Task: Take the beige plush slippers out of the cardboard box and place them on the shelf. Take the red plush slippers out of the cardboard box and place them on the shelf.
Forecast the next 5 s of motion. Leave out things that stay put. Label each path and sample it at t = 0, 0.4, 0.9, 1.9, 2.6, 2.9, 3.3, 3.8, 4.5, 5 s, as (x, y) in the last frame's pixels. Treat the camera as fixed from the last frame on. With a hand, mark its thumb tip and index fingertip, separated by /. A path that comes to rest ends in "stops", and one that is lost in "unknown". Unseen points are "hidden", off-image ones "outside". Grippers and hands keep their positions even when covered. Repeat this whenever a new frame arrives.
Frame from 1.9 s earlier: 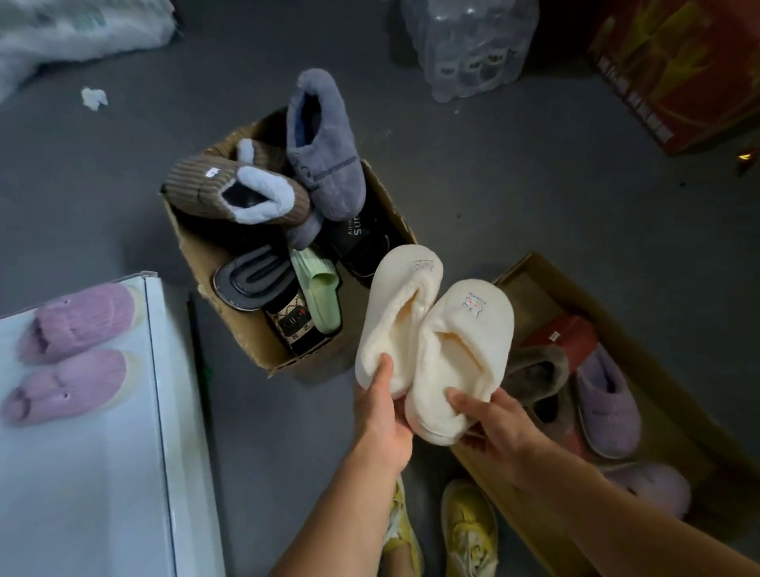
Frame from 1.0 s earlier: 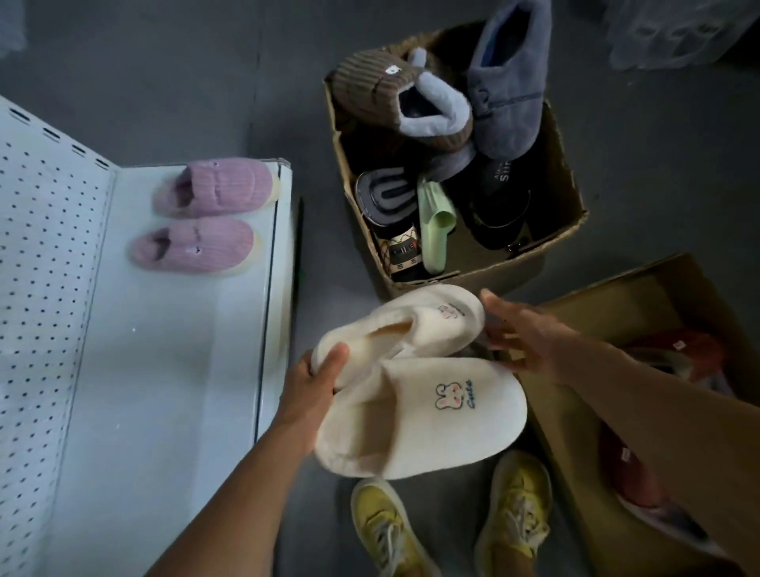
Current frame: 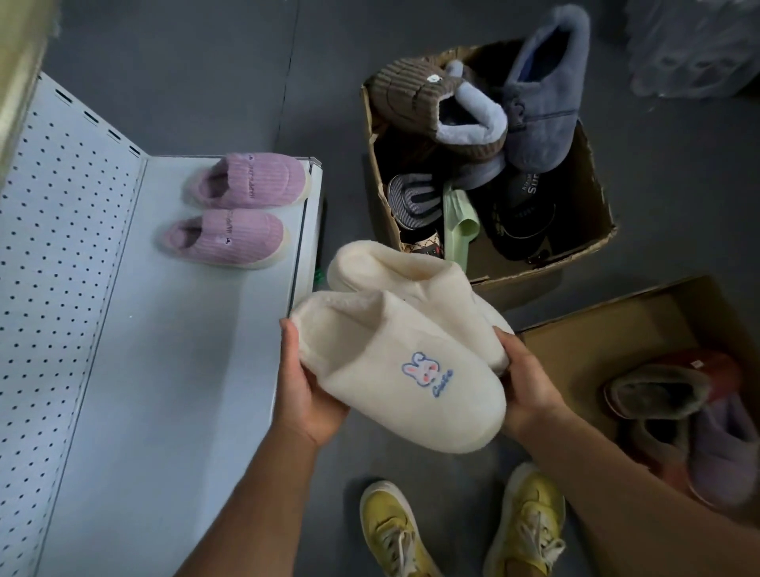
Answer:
beige plush bunny slipper: (422, 289) (399, 288) (323, 323) (243, 321) stops
beige plush bunny slipper: (401, 372) (365, 364) (275, 397) (225, 378) stops
red fur-lined slipper: (673, 384) (673, 384) (673, 384) (673, 384) (673, 384) (673, 384) (673, 384) (686, 378) (689, 361) (672, 365)
red fur-lined slipper: (660, 450) (660, 450) (660, 450) (660, 450) (660, 450) (660, 450) (660, 450) (644, 464) (712, 466) (692, 467)
left hand: (288, 320)/(338, 310) (309, 353)/(347, 326) (255, 392)/(262, 373) (227, 400)/(237, 410) (464, 359)/(467, 360) (570, 384)/(572, 384) (636, 403)/(639, 406) (736, 426)/(679, 393) (707, 385)/(702, 383) (683, 392)/(686, 395)
right hand: (491, 329)/(464, 332) (453, 319)/(429, 324) (361, 325)/(364, 328) (323, 351)/(323, 345) (528, 373)/(522, 372) (611, 415)/(605, 412) (686, 469)/(680, 464) (647, 490)/(683, 503) outside outside

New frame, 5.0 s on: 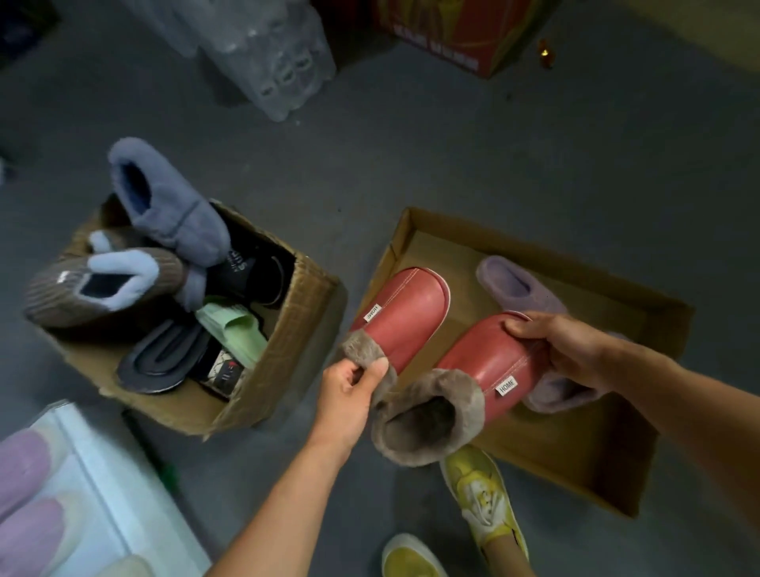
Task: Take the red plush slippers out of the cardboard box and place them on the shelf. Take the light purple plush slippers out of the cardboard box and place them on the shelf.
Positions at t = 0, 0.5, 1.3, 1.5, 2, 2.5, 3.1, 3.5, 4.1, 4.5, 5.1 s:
red fur-lined slipper: (393, 327) (344, 410) outside outside outside outside stops
red fur-lined slipper: (465, 387) (424, 440) outside outside outside outside stops
light purple ribbed slipper: (568, 390) (568, 390) (568, 390) (568, 390) (568, 390) (568, 390) (568, 390) (568, 390) (568, 390) (583, 378) (540, 381)
left hand: (386, 362)/(389, 362) (379, 482)/(356, 455) outside outside outside outside outside (462, 512)/(450, 497) (509, 396)/(506, 385) (548, 391)/(516, 375) (480, 361)/(469, 355)
right hand: (501, 327)/(493, 323) (433, 367)/(447, 365) outside outside outside outside outside (542, 476)/(532, 471) (580, 374)/(568, 368) (589, 323)/(581, 316) (574, 355)/(581, 367)

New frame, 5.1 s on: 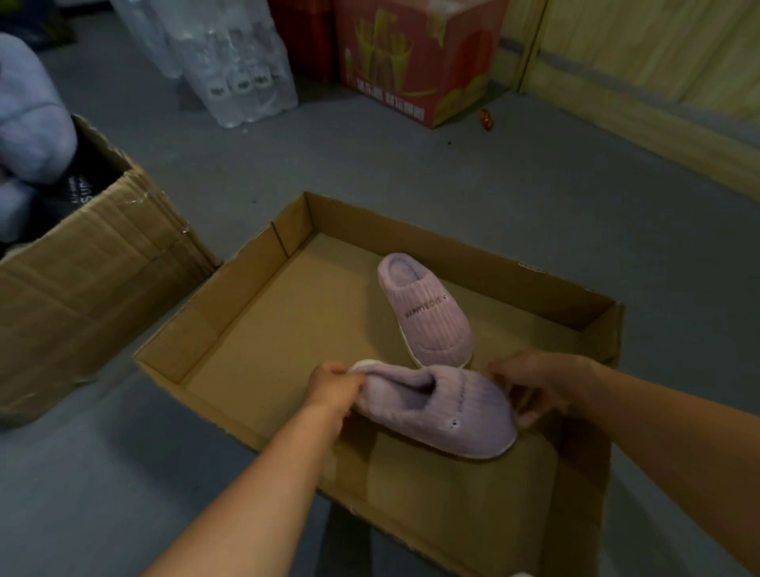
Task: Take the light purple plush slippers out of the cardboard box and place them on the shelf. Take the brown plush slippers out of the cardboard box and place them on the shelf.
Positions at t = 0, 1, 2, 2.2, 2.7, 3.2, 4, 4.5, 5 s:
light purple ribbed slipper: (425, 312) (402, 316) (27, 329) outside outside hidden hidden hidden hidden
light purple ribbed slipper: (436, 408) (351, 372) outside outside hidden hidden hidden hidden hidden
left hand: (361, 372)/(350, 366) (359, 375)/(333, 379) outside outside unknown
right hand: (484, 375)/(493, 395) (402, 330)/(416, 324) (62, 358)/(66, 361) outside outside unknown

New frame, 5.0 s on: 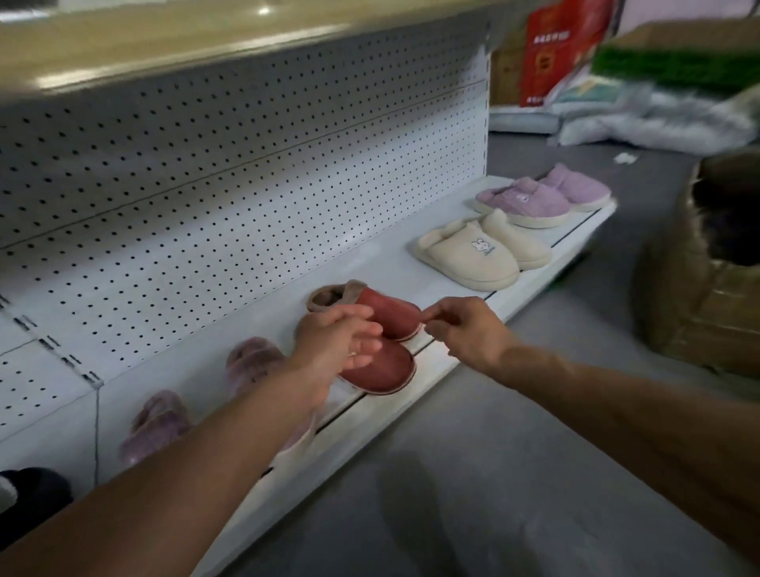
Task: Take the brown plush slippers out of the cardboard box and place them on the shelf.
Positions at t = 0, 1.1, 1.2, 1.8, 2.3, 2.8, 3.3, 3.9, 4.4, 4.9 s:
brown ribbed plush slipper: outside outside outside outside outside outside outside outside outside (683, 151)
left hand: (365, 322)/(373, 315) outside outside outside outside outside outside/(758, 163) (758, 121)/(708, 142) outside (717, 92)/(683, 142)
right hand: (433, 328)/(421, 331) outside outside outside outside outside outside outside outside outside

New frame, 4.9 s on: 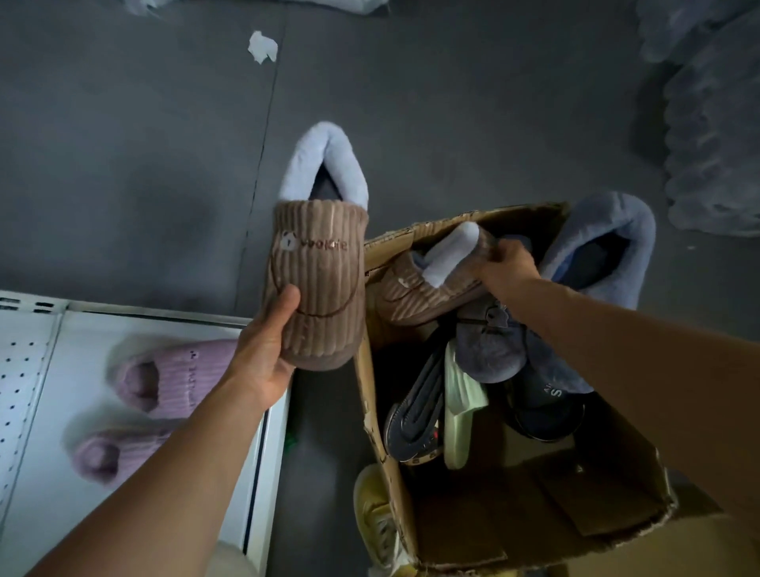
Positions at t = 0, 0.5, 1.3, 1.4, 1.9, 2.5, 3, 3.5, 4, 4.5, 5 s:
brown ribbed plush slipper: (318, 256) (325, 257) (343, 304) (364, 325) (283, 528) hidden hidden hidden hidden hidden hidden
brown ribbed plush slipper: (433, 276) (428, 280) (565, 301) (604, 309) (649, 476) hidden hidden hidden hidden hidden hidden
left hand: (305, 297)/(310, 287) (306, 294)/(316, 290) (289, 422)/(337, 354) (281, 527)/(354, 388) outside unknown
right hand: (464, 253)/(492, 246) (449, 260)/(476, 260) (688, 52)/(618, 120) outside/(667, 86) outside/(652, 191) unknown

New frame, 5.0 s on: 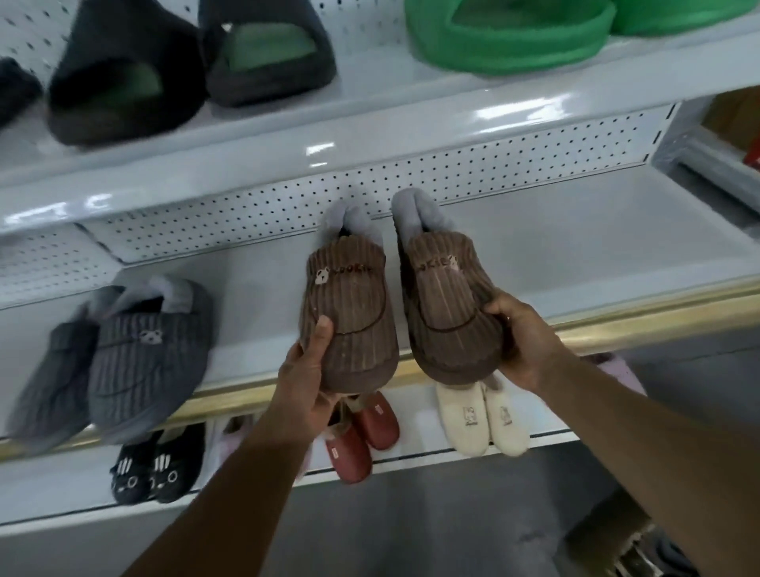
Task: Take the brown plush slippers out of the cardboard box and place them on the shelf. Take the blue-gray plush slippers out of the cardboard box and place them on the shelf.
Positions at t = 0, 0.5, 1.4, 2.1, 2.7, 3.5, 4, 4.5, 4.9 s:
brown ribbed plush slipper: (349, 301) (273, 331) (269, 333) hidden hidden hidden hidden hidden hidden
brown ribbed plush slipper: (445, 290) (347, 317) (363, 313) hidden hidden hidden hidden hidden hidden
left hand: (332, 320)/(340, 322) (254, 345)/(262, 350) (338, 348)/(342, 331) (730, 465)/(738, 461) outside outside/(745, 547) outside/(745, 566) outside outside
right hand: (483, 311)/(464, 297) (383, 320)/(393, 300) (457, 335)/(460, 309) outside outside outside outside outside outside

